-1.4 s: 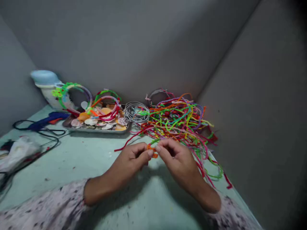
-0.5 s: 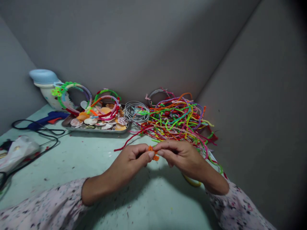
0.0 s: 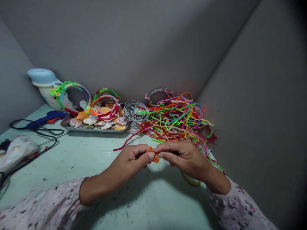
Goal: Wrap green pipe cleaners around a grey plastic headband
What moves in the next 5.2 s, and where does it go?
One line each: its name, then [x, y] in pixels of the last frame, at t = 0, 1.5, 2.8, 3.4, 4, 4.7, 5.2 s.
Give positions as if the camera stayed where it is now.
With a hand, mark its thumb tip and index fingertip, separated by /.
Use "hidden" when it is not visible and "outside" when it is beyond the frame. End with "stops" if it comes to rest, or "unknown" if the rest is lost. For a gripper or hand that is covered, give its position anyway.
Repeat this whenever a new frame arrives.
left hand: [156, 154]/[149, 166] [156, 156]/[148, 167] [154, 151]/[150, 163] [155, 153]/[151, 162] [153, 154]/[149, 164] [153, 153]/[148, 164] [150, 153]/[152, 155]
right hand: [159, 156]/[153, 154] [161, 159]/[155, 149] [163, 152]/[159, 146] [161, 150]/[159, 150] [160, 156]/[158, 155] [160, 153]/[157, 156] [158, 158]/[155, 157]

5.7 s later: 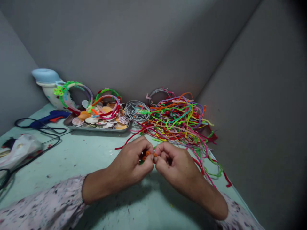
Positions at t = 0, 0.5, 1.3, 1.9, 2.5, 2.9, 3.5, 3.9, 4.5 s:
multicolored headband with orange flower: [150, 155] [151, 156] [154, 148] [157, 146] [155, 142] [153, 139] [148, 143] stops
left hand: [150, 156]/[151, 160] [152, 157]/[152, 160] [156, 155]/[156, 145] [153, 149]/[154, 146] [152, 144]/[152, 143] [148, 137]/[148, 136] [145, 135]/[144, 140] [143, 137]/[142, 140] [148, 138]/[144, 142]
right hand: [158, 160]/[156, 160] [158, 160]/[157, 161] [161, 148]/[161, 149] [163, 139]/[163, 143] [162, 141]/[162, 147] [166, 136]/[164, 131] [162, 138]/[158, 137] [162, 139]/[157, 137] [162, 142]/[159, 139]

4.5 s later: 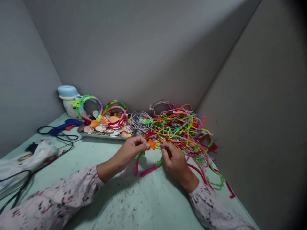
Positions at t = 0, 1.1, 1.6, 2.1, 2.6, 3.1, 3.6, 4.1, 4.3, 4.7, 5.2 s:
multicolored headband with orange flower: [151, 151] [151, 152] [152, 154] [155, 156] [158, 158] [156, 158] [157, 164] [160, 161] [160, 155] [151, 144] [159, 129]
left hand: [151, 145]/[148, 148] [149, 144]/[147, 146] [151, 145]/[148, 150] [156, 149]/[151, 154] [158, 153]/[154, 160] [154, 152]/[152, 156] [158, 156]/[154, 161] [157, 153]/[157, 156] [154, 150]/[153, 154] [144, 143]/[143, 142] [144, 143]/[146, 148]
right hand: [164, 150]/[161, 147] [162, 150]/[160, 147] [163, 150]/[160, 146] [158, 155]/[156, 163] [158, 158]/[158, 165] [168, 148]/[165, 156] [160, 154]/[159, 160] [163, 151]/[163, 157] [168, 144]/[165, 149] [163, 149]/[162, 148] [172, 132]/[170, 132]

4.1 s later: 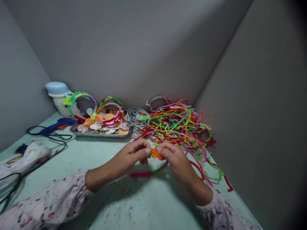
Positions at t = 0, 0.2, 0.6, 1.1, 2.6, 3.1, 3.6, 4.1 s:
multicolored headband with orange flower: [154, 158] [155, 153] [146, 141] [155, 125] [86, 105] [85, 104] [87, 103] [87, 103]
left hand: [151, 150]/[152, 153] [149, 147]/[148, 152] [138, 140]/[138, 140] [139, 140]/[141, 145] unknown
right hand: [158, 148]/[159, 154] [163, 141]/[161, 146] [160, 145]/[158, 144] [168, 128]/[167, 128] [97, 97]/[97, 97] [97, 96]/[99, 100] [98, 97]/[102, 98] [150, 132]/[151, 136]

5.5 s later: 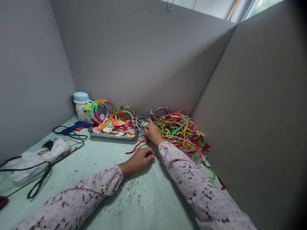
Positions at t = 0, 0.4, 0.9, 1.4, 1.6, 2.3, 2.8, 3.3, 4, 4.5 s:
grey plastic headband: [147, 121] [159, 109] [157, 151] [155, 154] [156, 153] [150, 159] [151, 159] [152, 160] [150, 163] [150, 164]
left hand: [152, 157]/[154, 159] [153, 157]/[154, 159] [155, 151]/[155, 152] [155, 154]/[154, 152] [156, 159]/[156, 155] [150, 146]/[154, 150] [146, 143]/[148, 145] [147, 142]/[149, 149] [148, 143]/[151, 148] [149, 149]/[150, 149]
right hand: [145, 129]/[144, 129] [156, 120]/[154, 119] [164, 153]/[160, 154] [159, 163]/[156, 164] [164, 157]/[159, 159] [159, 177]/[156, 181] [161, 163]/[160, 168] [165, 157]/[162, 158] [163, 158]/[163, 164] [165, 156]/[161, 162]

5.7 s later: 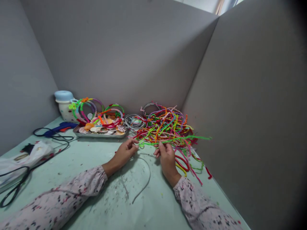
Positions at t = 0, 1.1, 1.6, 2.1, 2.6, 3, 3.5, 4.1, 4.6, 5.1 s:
green pipe cleaner: [173, 140] [169, 144] [179, 143] [177, 143] [174, 144] [175, 141] [172, 140] [175, 142] [173, 141] [168, 141]
left hand: [140, 146]/[140, 144] [143, 149]/[142, 155] [143, 149]/[141, 155] [142, 149]/[142, 153] [143, 150]/[141, 155] [143, 150]/[142, 154] [143, 152]/[139, 155] [144, 150]/[143, 148] [144, 153]/[145, 152] [147, 160]/[147, 160]
right hand: [160, 142]/[159, 144] [150, 147]/[149, 150] [150, 147]/[149, 150] [151, 146]/[150, 149] [150, 146]/[149, 149] [150, 146]/[149, 150] [151, 146]/[149, 151] [152, 145]/[150, 151] [151, 148]/[150, 154] [150, 150]/[149, 155]

